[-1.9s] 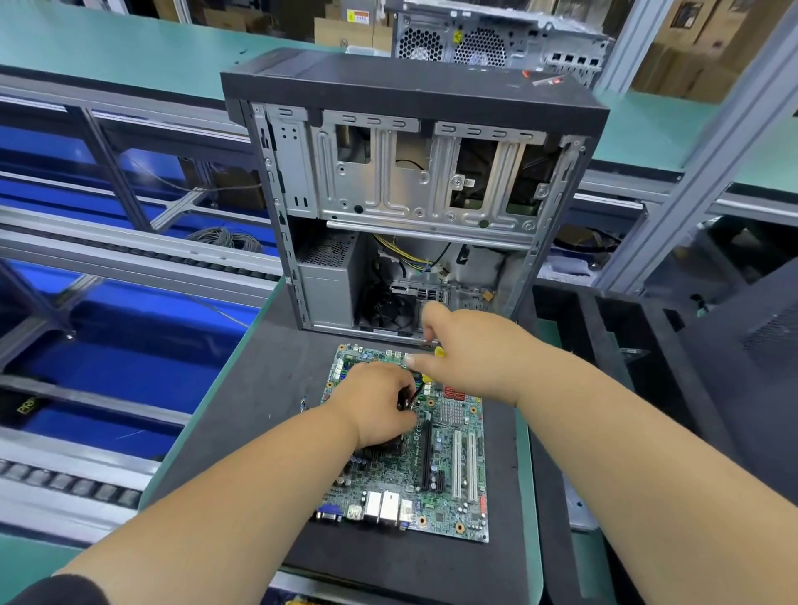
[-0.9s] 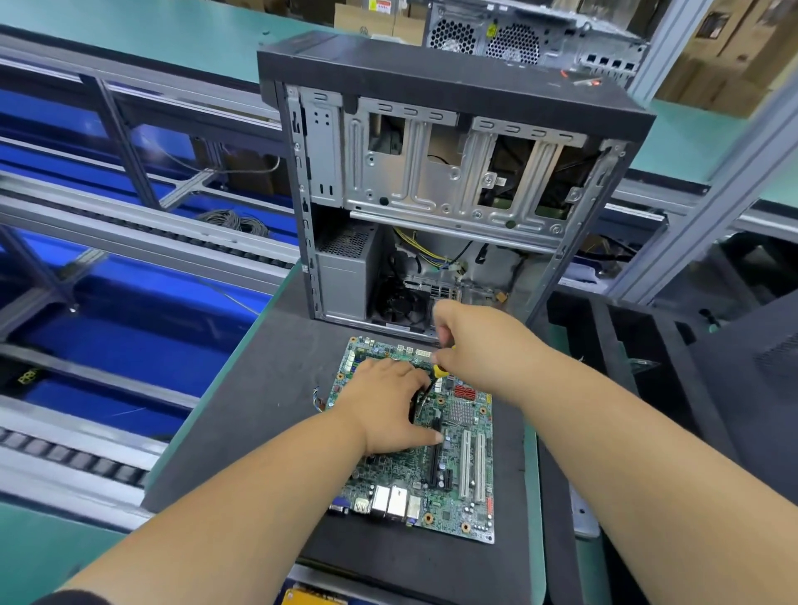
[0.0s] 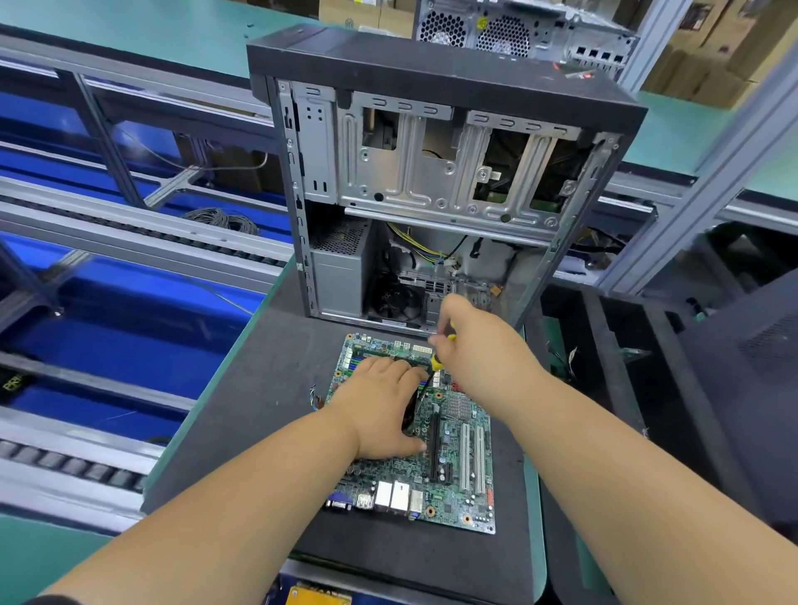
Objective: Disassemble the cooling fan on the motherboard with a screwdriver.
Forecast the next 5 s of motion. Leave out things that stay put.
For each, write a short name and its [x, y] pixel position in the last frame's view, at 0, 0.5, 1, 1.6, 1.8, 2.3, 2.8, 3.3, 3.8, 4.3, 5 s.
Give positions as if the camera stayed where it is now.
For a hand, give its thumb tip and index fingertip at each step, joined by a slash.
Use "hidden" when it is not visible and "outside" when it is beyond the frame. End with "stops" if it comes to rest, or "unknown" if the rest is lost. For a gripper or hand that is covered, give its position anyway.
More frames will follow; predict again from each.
yellow and black screwdriver: [438, 361] [437, 357] [441, 360] [448, 364] [446, 360] [441, 366] [426, 344] [360, 378] [337, 377] [338, 379] [335, 372]
left hand: [429, 441]/[424, 366] [429, 449]/[424, 367] [428, 445]/[423, 372] [429, 446]/[427, 371] [430, 445]/[425, 373] [428, 443]/[426, 368] [378, 428]/[356, 385] [352, 431]/[342, 413] [347, 416]/[338, 418] stops
right hand: [434, 330]/[447, 330] [431, 338]/[445, 331] [431, 339]/[453, 332] [434, 332]/[471, 324] [433, 332]/[461, 332] [434, 352]/[442, 341] [431, 318]/[442, 324] [346, 361]/[365, 359] [333, 330]/[328, 357] [335, 327]/[341, 340] [343, 325]/[342, 336]

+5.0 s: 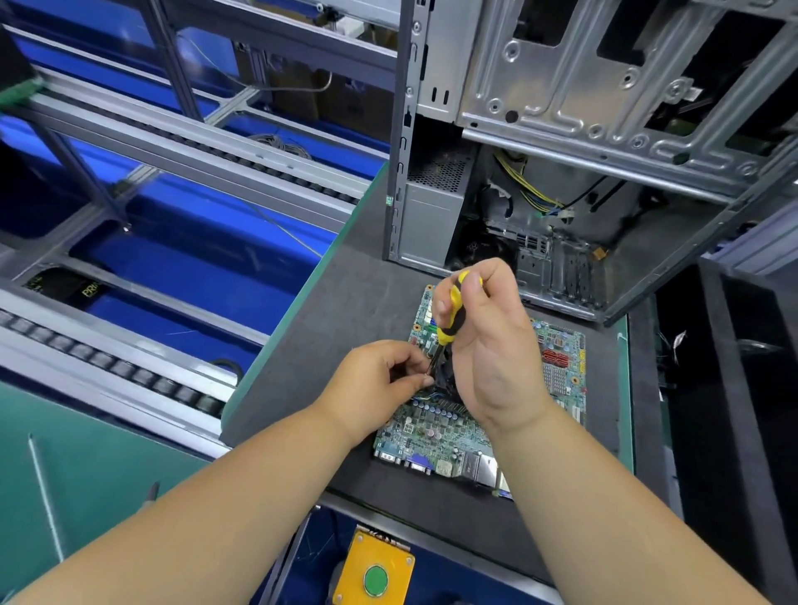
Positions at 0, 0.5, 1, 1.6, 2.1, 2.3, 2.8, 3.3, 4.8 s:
yellow and black screwdriver: [448, 331] [442, 343] [456, 339] [444, 348] [447, 331] [447, 322] [461, 322] [463, 336] [448, 339]
left hand: [428, 379]/[428, 375] [425, 379]/[425, 378] [440, 358]/[456, 337] [447, 359]/[452, 352] [450, 346]/[460, 327] [453, 353]/[444, 341] [452, 351]/[454, 343] [481, 358]/[465, 330] [441, 367]/[439, 367]
right hand: [464, 276]/[460, 289] [444, 288]/[429, 307] [461, 280]/[463, 316] [441, 261]/[443, 302] [437, 263]/[427, 265] [416, 296]/[455, 286] [448, 334]/[452, 314] [454, 334]/[471, 343] [431, 333]/[452, 337]

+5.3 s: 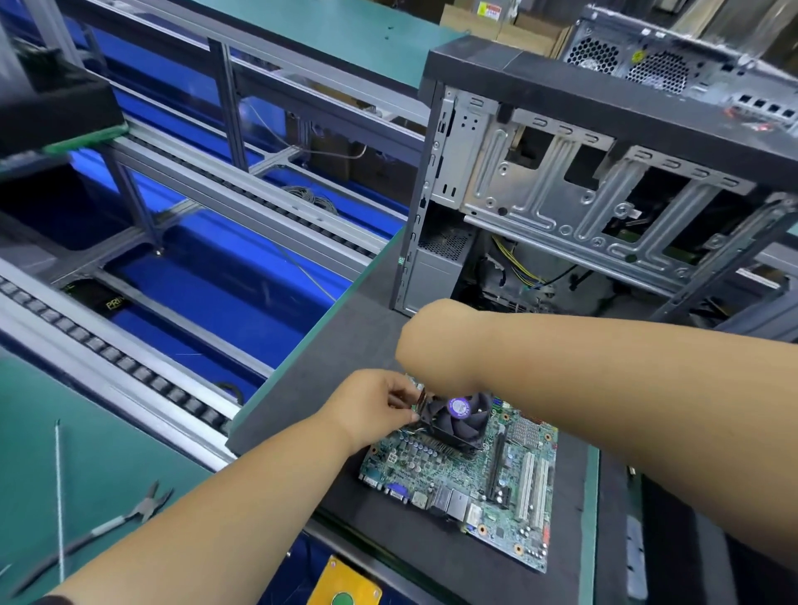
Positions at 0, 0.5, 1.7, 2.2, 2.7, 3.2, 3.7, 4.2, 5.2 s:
left hand: [415, 417]/[420, 401] [411, 423]/[410, 409] [414, 416]/[411, 407] [405, 415]/[402, 418] [411, 423]/[405, 419] [410, 423]/[404, 420] [409, 426]/[406, 419] [410, 433]/[410, 426] [412, 432]/[411, 426]
right hand: [432, 360]/[441, 367] [443, 359]/[464, 371] [443, 366]/[462, 371] [414, 383]/[418, 393] [437, 363]/[452, 369] [442, 371]/[425, 377] [441, 363]/[446, 370] [430, 365]/[439, 376] [447, 358]/[452, 367]

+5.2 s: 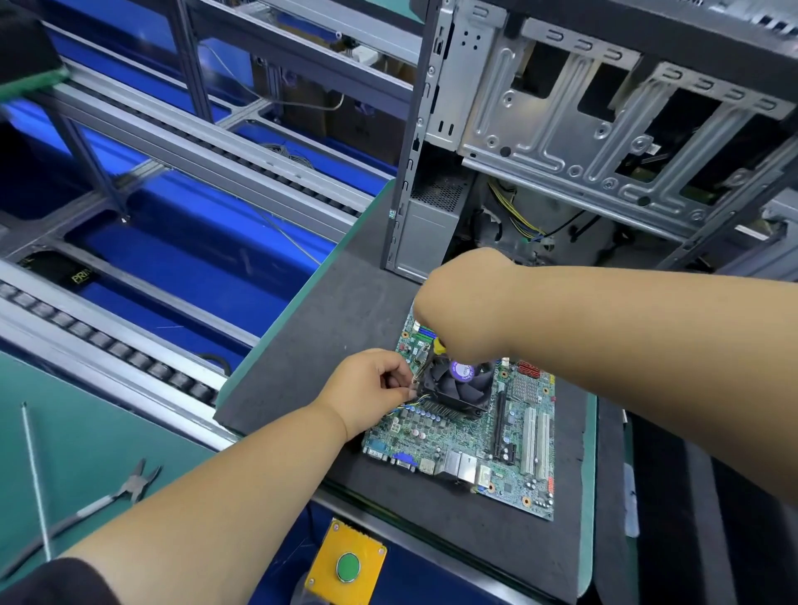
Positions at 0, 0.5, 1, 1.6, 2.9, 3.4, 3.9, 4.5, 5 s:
yellow and black screwdriver: [439, 346] [438, 348] [441, 352] hidden [459, 329] [591, 354] [579, 391] [566, 394] [558, 390]
left hand: [411, 394]/[410, 388] [414, 393]/[410, 389] [414, 394]/[410, 387] [410, 391]/[411, 385] [409, 392]/[414, 386] [445, 370]/[455, 349] [493, 426]/[499, 373] [495, 426]/[501, 387] [501, 428]/[493, 403]
right hand: [450, 316]/[456, 324] [456, 326]/[472, 331] [450, 326]/[472, 335] [436, 354]/[424, 350] [456, 331]/[459, 309] [603, 335]/[605, 345] [575, 375]/[581, 379] [560, 379]/[570, 382] [553, 377]/[563, 377]

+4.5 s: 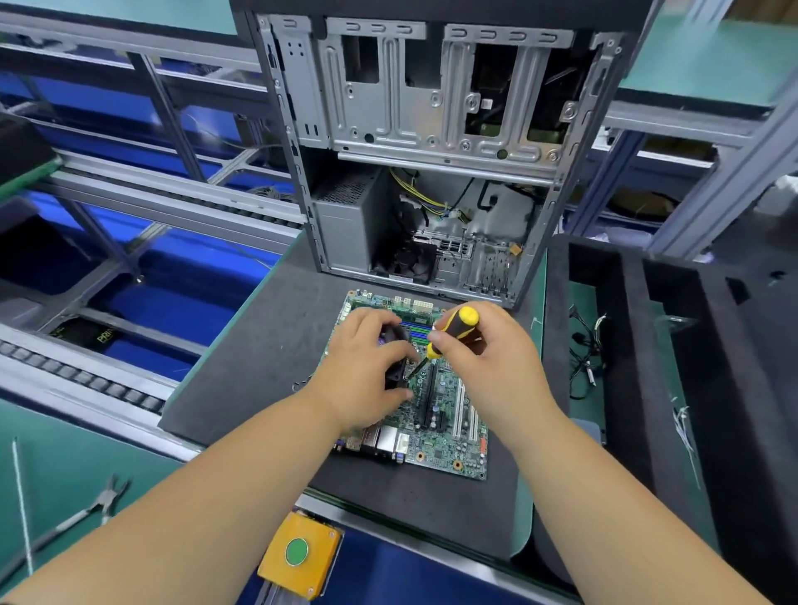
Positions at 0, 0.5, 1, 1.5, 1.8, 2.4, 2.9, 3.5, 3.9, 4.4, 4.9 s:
yellow and black screwdriver: [439, 346] [431, 343] [422, 345] [419, 340] [420, 336] [407, 335] [406, 335] [414, 324] [421, 335] [405, 341] [410, 330]
left hand: [412, 395]/[414, 357] [418, 396]/[410, 373] [418, 393]/[412, 369] [417, 393]/[411, 368] [416, 394]/[407, 370] [417, 393]/[409, 372] [415, 360]/[408, 353] [425, 341]/[427, 331] [426, 348]/[433, 337] [419, 355]/[416, 340] [422, 346]/[415, 353]
right hand: [432, 332]/[440, 333] [426, 331]/[433, 329] [416, 333]/[425, 331] [414, 328]/[422, 310] [418, 326]/[422, 304] [411, 284]/[402, 296] [392, 263]/[396, 307] [416, 254]/[408, 294] [405, 256]/[422, 312] [398, 265]/[397, 313] [406, 279]/[393, 288]

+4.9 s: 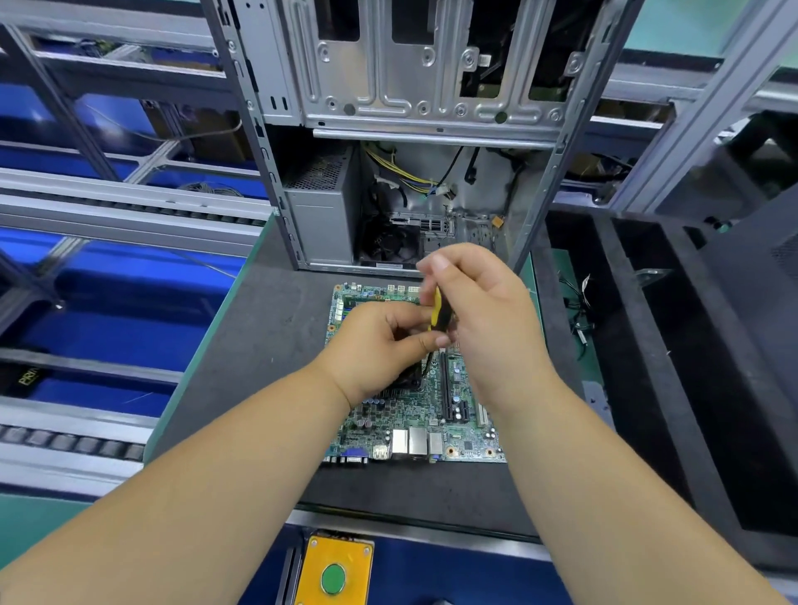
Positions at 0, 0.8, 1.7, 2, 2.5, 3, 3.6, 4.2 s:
yellow and black screwdriver: [440, 321] [449, 325] [445, 327] [452, 333] [442, 327] [445, 316] [436, 335] [435, 324]
left hand: [449, 336]/[443, 345] [458, 337]/[469, 331] [449, 343]/[454, 331] [454, 349]/[464, 336] [451, 339]/[447, 327] [445, 344]/[457, 348] [413, 402]/[414, 323] [416, 392]/[421, 308]
right hand: [436, 265]/[420, 278] [452, 245]/[448, 283] [444, 256]/[445, 293] [448, 247]/[468, 312] [433, 263]/[441, 289] [429, 251]/[426, 302] [423, 287]/[429, 307] [427, 272]/[430, 279]

